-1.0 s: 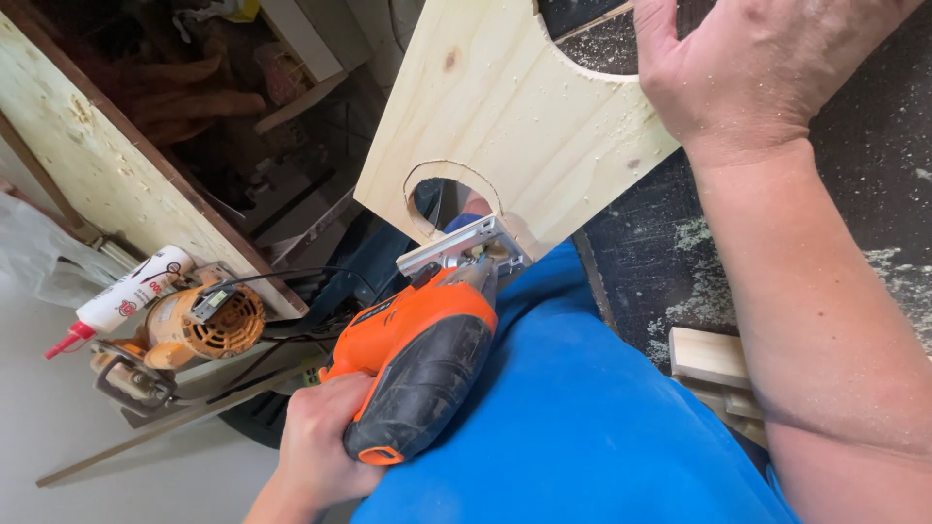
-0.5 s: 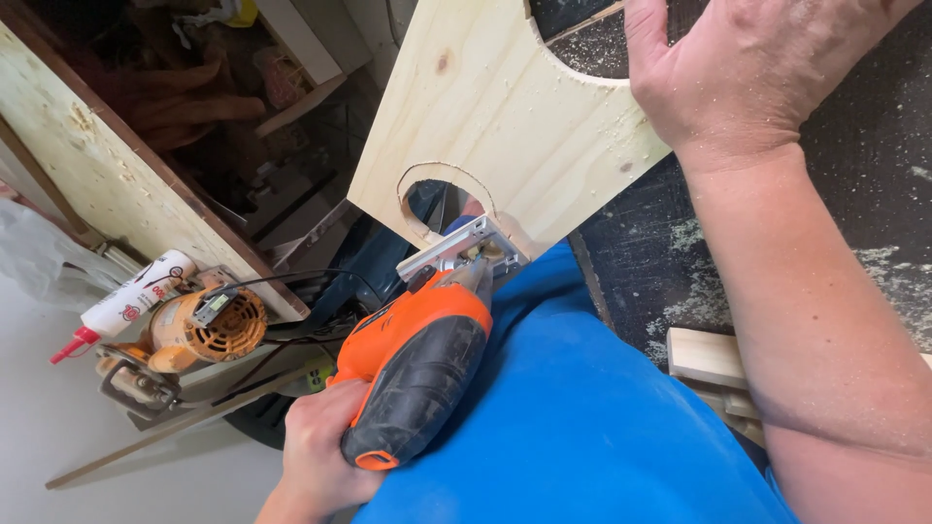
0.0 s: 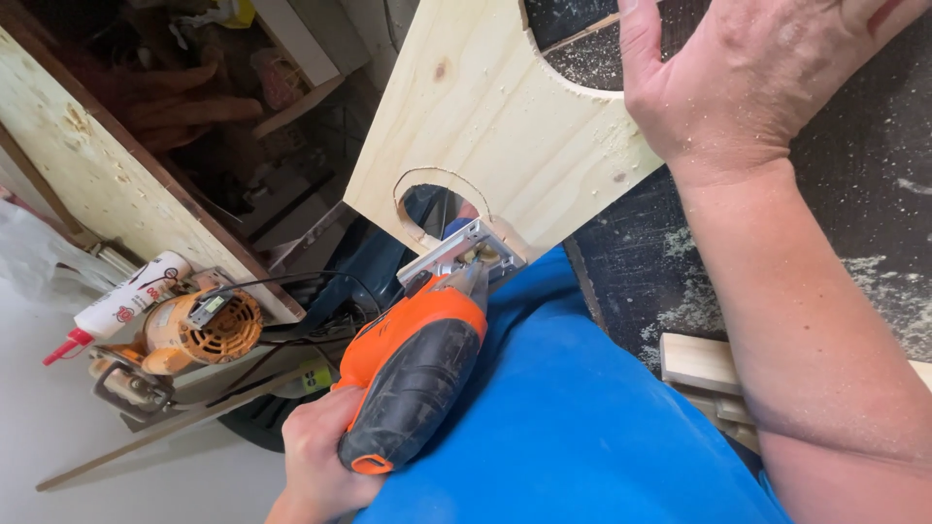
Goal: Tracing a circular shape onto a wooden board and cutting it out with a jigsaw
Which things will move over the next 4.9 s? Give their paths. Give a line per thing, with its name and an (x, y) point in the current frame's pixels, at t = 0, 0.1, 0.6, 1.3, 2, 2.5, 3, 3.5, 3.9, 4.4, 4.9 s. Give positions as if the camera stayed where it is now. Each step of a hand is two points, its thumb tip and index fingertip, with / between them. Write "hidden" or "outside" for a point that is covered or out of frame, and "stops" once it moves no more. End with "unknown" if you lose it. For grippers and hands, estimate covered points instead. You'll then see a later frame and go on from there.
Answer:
orange and black jigsaw: (415, 357) (415, 356) (417, 353) (420, 351) (410, 342) (410, 336) (413, 332) (418, 332) stops
narrow wooden board with two round holes: (517, 128) (518, 127) (525, 124) (525, 117) (548, 106) (561, 100) (569, 92) (575, 92) (581, 87) stops
left hand: (389, 418)/(386, 424) (385, 417)/(386, 424) (389, 413)/(386, 423) (388, 410)/(390, 418) (374, 411)/(372, 418) (380, 411)/(374, 408) (385, 408)/(378, 408) (394, 406)/(384, 414) (394, 408)/(390, 410) stops
right hand: outside outside outside outside (689, 12)/outside (694, 31)/outside (702, 36)/outside (706, 41)/outside (717, 43)/outside (715, 49)/outside (720, 53)/outside

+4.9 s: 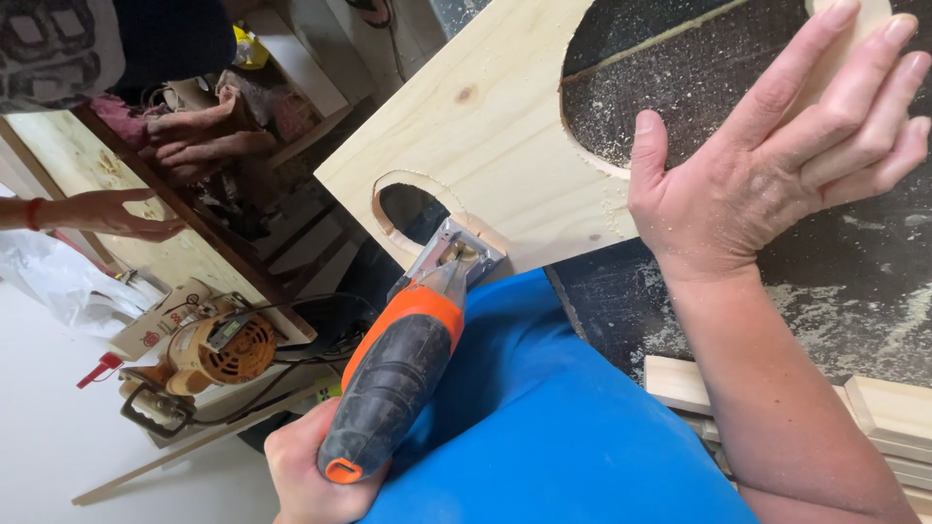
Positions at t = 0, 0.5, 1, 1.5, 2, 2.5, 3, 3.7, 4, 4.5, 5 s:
orange and black jigsaw: (403, 357) (407, 354) (405, 346) (401, 358) (311, 407) (282, 389) (262, 421) (277, 318) (275, 311) (255, 289) (218, 289)
narrow wooden board with two round holes: (534, 140) (538, 140) (537, 136) (545, 135) (578, 144) (589, 125) (583, 130) (602, 143) (614, 109) (584, 105) (584, 105)
curved wooden offcut: hidden hidden hidden hidden (489, 248) (489, 248) (489, 248) (489, 248) (467, 215) (567, 245) (112, 52)
left hand: (378, 435)/(377, 432) (380, 437)/(374, 441) (380, 445)/(378, 432) (367, 462)/(367, 450) (302, 503)/(285, 512) (281, 469)/(252, 491) (260, 493)/(227, 518) (264, 349)/(256, 356) (263, 347)/(257, 350) (257, 316)/(248, 318) (226, 322)/(228, 323)
right hand: (642, 116)/(840, 15) (646, 114)/(842, 15) (648, 97)/(838, 6) (644, 83)/(830, 1) (687, 87)/outside (690, 78)/outside (692, 89)/outside (499, 241)/(527, 152) (508, 182)/(493, 156) (560, 201)/(586, 203) (140, 50)/outside

